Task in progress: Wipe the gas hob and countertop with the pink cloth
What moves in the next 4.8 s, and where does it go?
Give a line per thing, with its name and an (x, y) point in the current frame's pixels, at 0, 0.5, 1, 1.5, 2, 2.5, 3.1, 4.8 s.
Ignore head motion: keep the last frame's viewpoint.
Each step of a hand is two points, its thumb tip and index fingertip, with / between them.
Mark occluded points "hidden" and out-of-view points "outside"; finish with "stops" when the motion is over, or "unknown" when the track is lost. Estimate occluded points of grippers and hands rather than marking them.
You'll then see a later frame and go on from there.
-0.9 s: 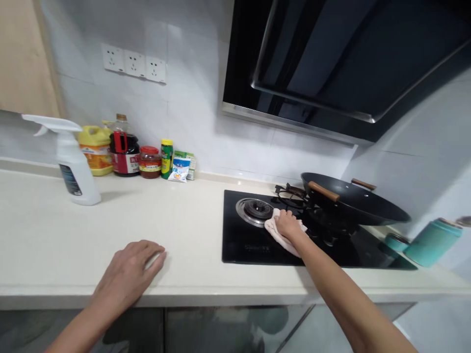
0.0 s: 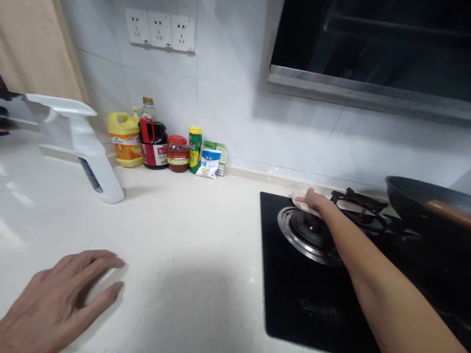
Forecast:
pink cloth: (305, 203) (266, 208) (300, 259) (356, 257) (261, 310) outside (321, 316) (245, 196)
left hand: (113, 286)/(122, 270) (112, 282)/(120, 269) (108, 280)/(121, 264) (110, 282)/(123, 267) (126, 271)/(133, 255) (124, 267)/(130, 255) (119, 273)/(127, 262) (264, 198)/(256, 191)
right hand: (296, 198)/(307, 194) (252, 205)/(262, 197) (289, 257)/(294, 243) (346, 247)/(351, 247) (233, 323)/(237, 279) outside (305, 316)/(301, 279) unknown

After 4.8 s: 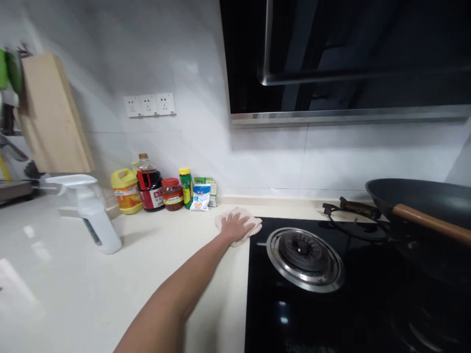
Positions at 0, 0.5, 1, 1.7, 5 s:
pink cloth: (238, 225) (237, 214) (221, 291) (147, 309) (258, 253)
left hand: (255, 224)/(249, 217) (251, 213)/(245, 208) (237, 306)/(241, 279) (168, 306)/(171, 277) (282, 255)/(273, 239)

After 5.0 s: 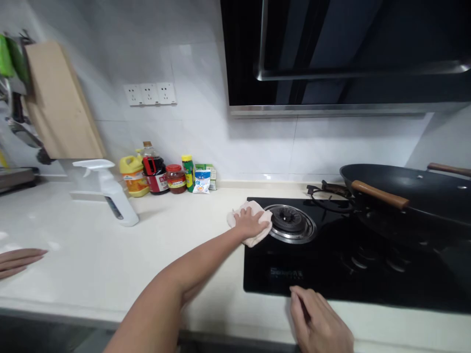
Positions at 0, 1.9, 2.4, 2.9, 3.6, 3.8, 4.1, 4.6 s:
pink cloth: (252, 223) (174, 214) (199, 208) (210, 232) (131, 290) (164, 295) (211, 266) (217, 253)
left hand: (270, 223)/(264, 213) (188, 209)/(179, 204) (213, 201)/(203, 198) (225, 229)/(219, 218) (156, 280)/(152, 259) (186, 292)/(185, 264) (228, 268)/(226, 246) (234, 252)/(232, 235)

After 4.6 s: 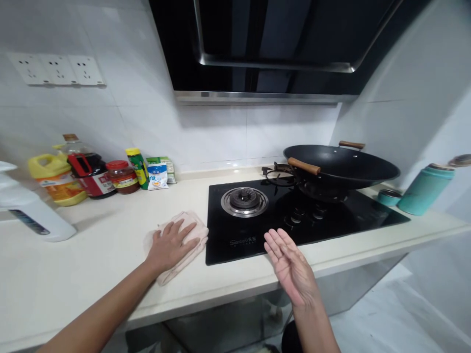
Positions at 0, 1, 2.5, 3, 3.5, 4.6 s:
pink cloth: (179, 244) (181, 243) (191, 198) (208, 190) (213, 216) (222, 270)
left hand: (196, 239)/(194, 225) (195, 239)/(193, 224) (202, 192)/(196, 188) (217, 185)/(215, 183) (227, 217)/(224, 207) (173, 266)/(174, 249)

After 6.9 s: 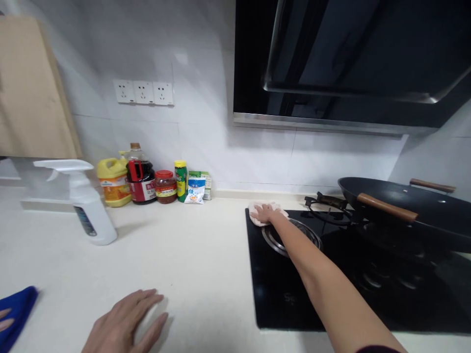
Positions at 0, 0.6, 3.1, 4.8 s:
pink cloth: (266, 213) (258, 237) (413, 266) (334, 244)
right hand: (250, 213)/(255, 205) (240, 255)/(241, 231) (378, 247)/(374, 254) (331, 255)/(327, 239)

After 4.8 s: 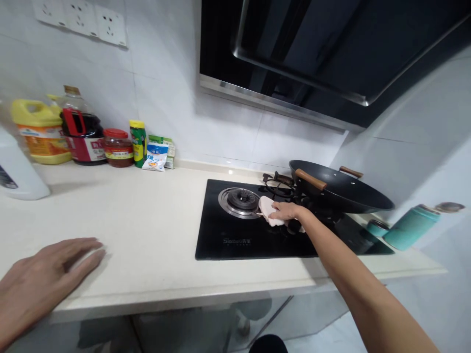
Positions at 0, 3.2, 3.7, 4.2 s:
pink cloth: (274, 211) hidden (301, 213) (280, 209)

